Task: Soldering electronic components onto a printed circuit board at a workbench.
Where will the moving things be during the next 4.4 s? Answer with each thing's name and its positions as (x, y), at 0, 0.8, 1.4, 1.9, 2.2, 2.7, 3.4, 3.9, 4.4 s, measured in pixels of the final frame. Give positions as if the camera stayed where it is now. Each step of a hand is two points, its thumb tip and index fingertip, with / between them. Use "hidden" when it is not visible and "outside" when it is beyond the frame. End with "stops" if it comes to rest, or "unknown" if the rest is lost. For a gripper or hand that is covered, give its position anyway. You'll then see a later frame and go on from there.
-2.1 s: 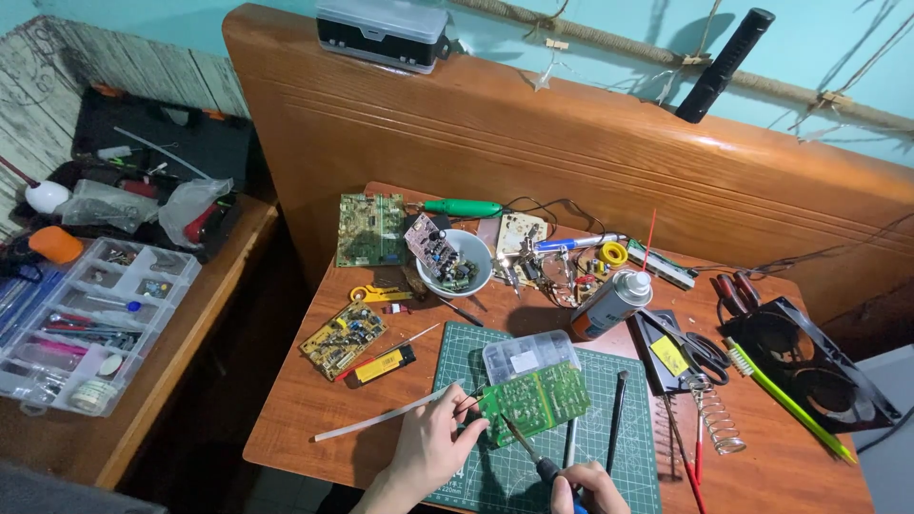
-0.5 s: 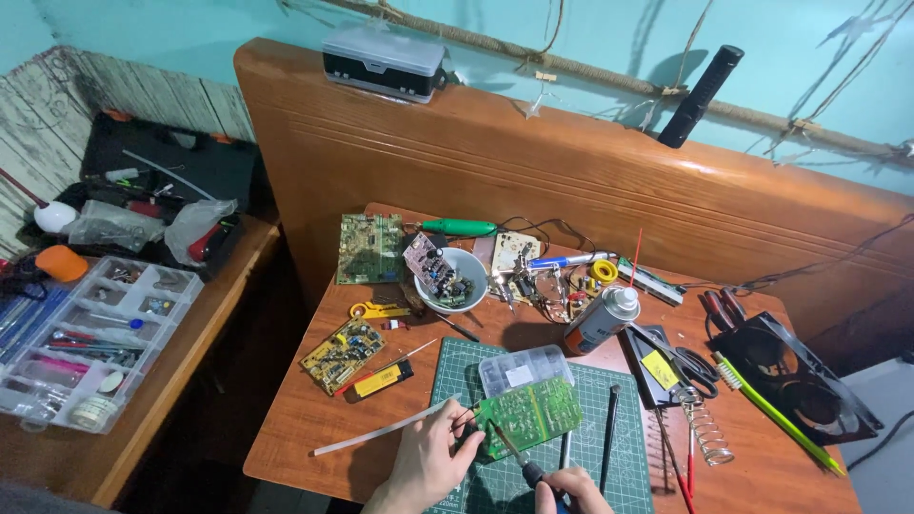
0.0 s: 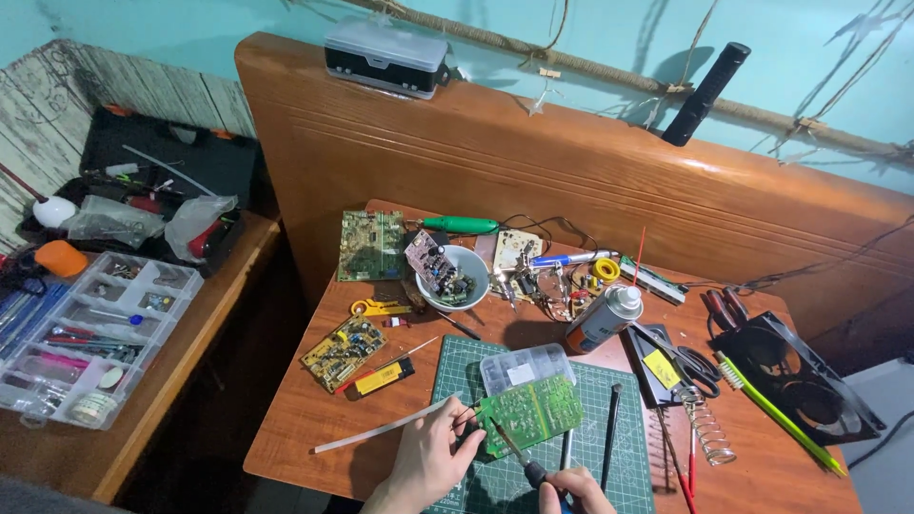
soldering iron with blue and black handle: (533, 471) (556, 504) (563, 488) (549, 480) stops
right hand: (547, 479)/(547, 479) (587, 504)/outside (597, 499)/(585, 493) (579, 491)/(567, 486) (574, 496)/(566, 488) (572, 496)/(564, 490) (573, 490)/(566, 487) (574, 496)/(567, 487) (576, 498)/(569, 490)

